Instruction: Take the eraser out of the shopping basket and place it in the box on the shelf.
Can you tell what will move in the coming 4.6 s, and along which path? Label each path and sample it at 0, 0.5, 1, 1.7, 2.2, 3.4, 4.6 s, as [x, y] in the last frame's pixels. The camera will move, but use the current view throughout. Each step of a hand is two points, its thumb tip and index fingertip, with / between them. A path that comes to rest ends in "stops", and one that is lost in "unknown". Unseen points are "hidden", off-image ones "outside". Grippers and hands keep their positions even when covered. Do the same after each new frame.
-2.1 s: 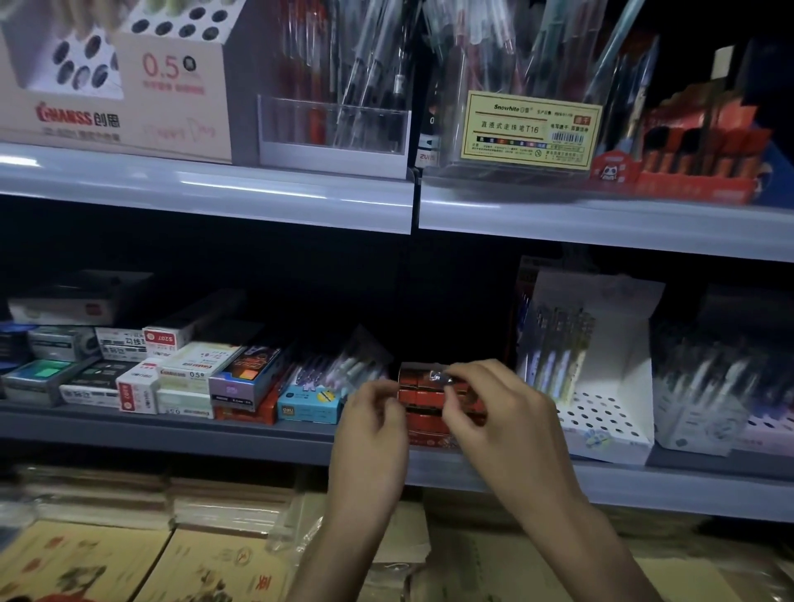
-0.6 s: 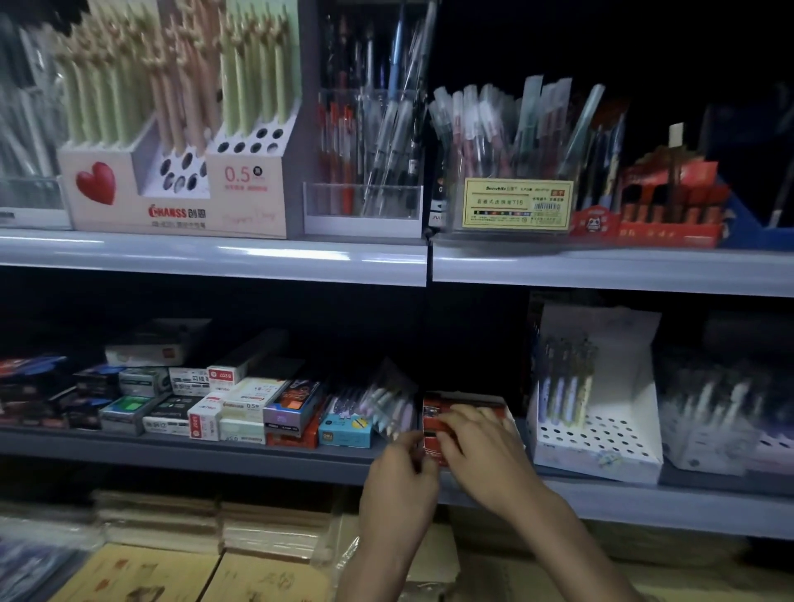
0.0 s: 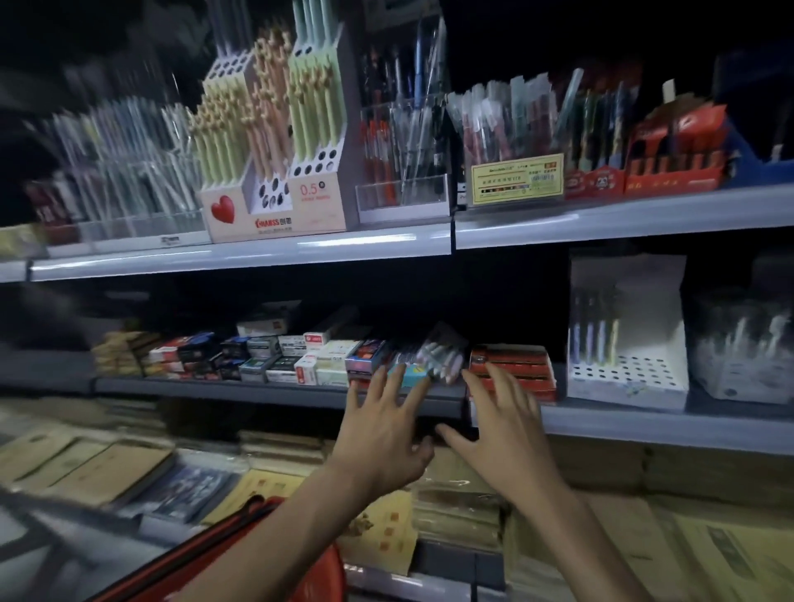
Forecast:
left hand: [432, 433]/[426, 368] [267, 511]/[257, 441] outside outside outside outside outside
right hand: [436, 419]/[465, 365] [300, 492]/[319, 416] outside outside outside outside outside

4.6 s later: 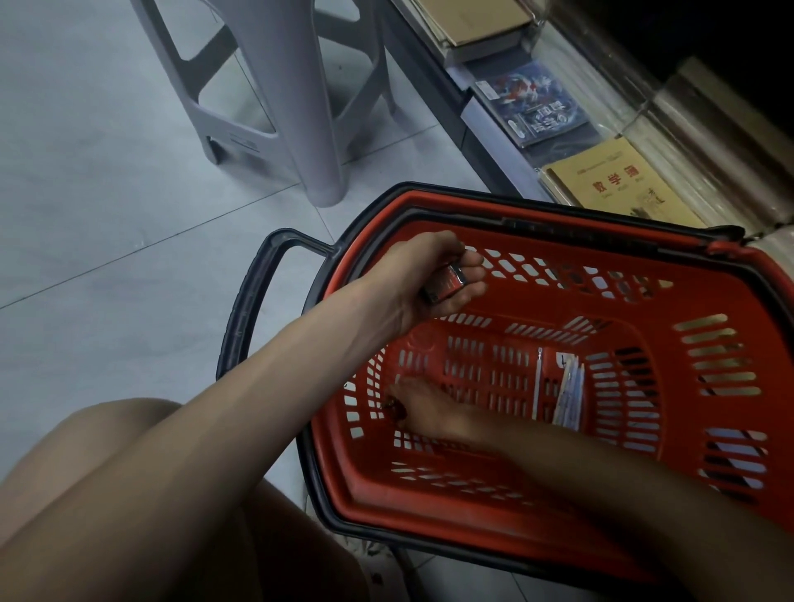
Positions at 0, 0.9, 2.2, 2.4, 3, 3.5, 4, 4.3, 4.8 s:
handful of red and black erasers: [443, 283] [461, 310] outside hidden hidden hidden hidden hidden hidden
left hand: [456, 250]/[474, 262] [473, 276]/[492, 289] unknown
right hand: [400, 414]/[394, 398] [527, 372]/[529, 352] unknown

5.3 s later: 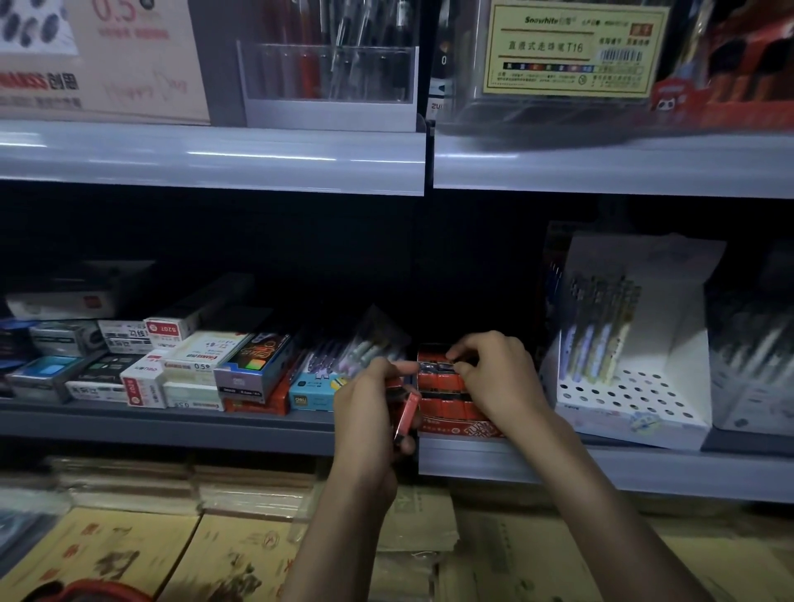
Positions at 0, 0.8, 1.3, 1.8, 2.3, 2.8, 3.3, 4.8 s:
handful of red and black erasers: [406, 416] [418, 417] [420, 418] [421, 423] [418, 423] [415, 423] [415, 425] [430, 413]
red and black eraser: hidden [402, 374] [443, 352] [473, 367] [468, 364] [455, 363] [453, 360] hidden
left hand: [395, 368]/[419, 368] [389, 342]/[425, 368] [404, 358]/[433, 369] [403, 371]/[431, 376] [398, 370]/[427, 376] [397, 370]/[424, 375] [398, 369]/[425, 377] [420, 372]/[441, 380]
right hand: [458, 358]/[448, 350] [407, 378]/[403, 361] [461, 358]/[453, 337] [491, 352]/[474, 334] [479, 361]/[466, 344] [443, 363]/[448, 342] [442, 367]/[450, 344] [506, 358]/[503, 352]

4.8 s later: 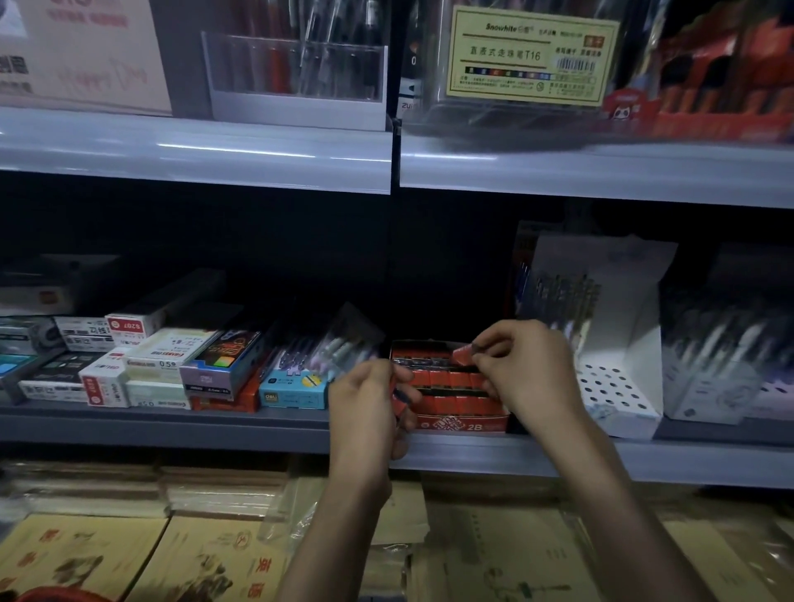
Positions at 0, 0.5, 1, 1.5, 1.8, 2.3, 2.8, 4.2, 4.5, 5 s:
handful of red and black erasers: [399, 407] [399, 409] [393, 399] [423, 407] [418, 408] [405, 403] [399, 401] [389, 402] hidden hidden
red and black eraser: hidden hidden hidden [422, 386] [442, 371] [482, 351] [474, 363] hidden hidden hidden
red and black eraser: hidden hidden hidden hidden hidden hidden hidden hidden [396, 391] [417, 372]
left hand: [390, 368]/[410, 376] [389, 375]/[410, 380] [369, 352]/[419, 363] [380, 333]/[433, 336] [372, 335]/[430, 355] [368, 339]/[415, 359] [360, 340]/[406, 358] [346, 340]/[408, 354] [337, 329]/[412, 339] [345, 346]/[385, 362]
right hand: [475, 353]/[472, 347] [480, 354]/[457, 348] [485, 332]/[472, 324] [418, 383]/[424, 385] [453, 367]/[456, 355] [486, 347]/[481, 334] [495, 364]/[472, 358] [441, 373]/[433, 359] [399, 382]/[390, 356] [424, 370]/[432, 355]

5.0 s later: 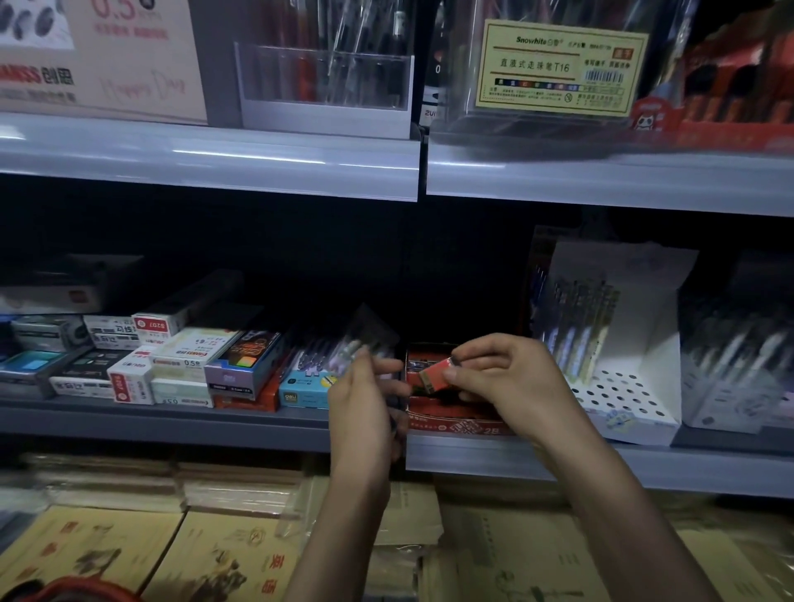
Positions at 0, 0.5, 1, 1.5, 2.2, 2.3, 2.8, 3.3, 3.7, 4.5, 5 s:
red and black eraser: [396, 422] [396, 422] [398, 409] [401, 396] [452, 363] [463, 364] [438, 378] [434, 386] [439, 387] hidden hidden
left hand: [366, 349]/[404, 365] [375, 370]/[401, 373] [385, 364]/[412, 388] [337, 335]/[406, 337] [400, 345]/[428, 345] [401, 350]/[425, 347] [402, 376]/[416, 370] [416, 390]/[415, 367] [435, 398]/[420, 370] [445, 487]/[430, 412] outside/[112, 535]
right hand: [443, 373]/[451, 359] [430, 369]/[431, 357] [423, 377]/[418, 362] [433, 361]/[425, 355] [458, 357]/[463, 350] [467, 354]/[470, 347] [446, 368]/[447, 371] [442, 378]/[447, 360] [448, 378]/[450, 358] [488, 460]/[473, 399] [204, 589]/[225, 449]

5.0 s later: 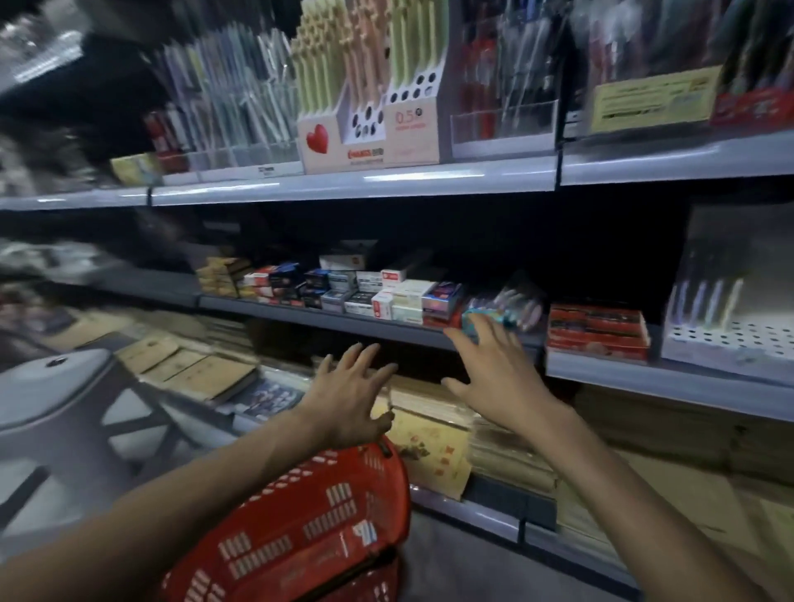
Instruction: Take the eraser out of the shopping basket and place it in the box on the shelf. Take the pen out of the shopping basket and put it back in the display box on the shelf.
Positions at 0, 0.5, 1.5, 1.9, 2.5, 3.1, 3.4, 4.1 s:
bunch of pastel pens: [366, 534] [366, 534] [346, 574] [343, 575] [323, 400] [471, 275] [604, 310] [685, 372]
left hand: [395, 413]/[396, 357] [305, 566]/[321, 526] [351, 567]/[360, 567] [351, 572]/[352, 570] [345, 401]/[328, 419] [507, 252]/[481, 293] [646, 301]/[633, 328] [736, 360]/[730, 389]
right hand: [441, 376]/[447, 322] [360, 505]/[356, 494] [361, 517]/[368, 532] [359, 516]/[367, 532] [359, 439]/[352, 463] [527, 295]/[485, 309] [654, 293]/[611, 301] outside

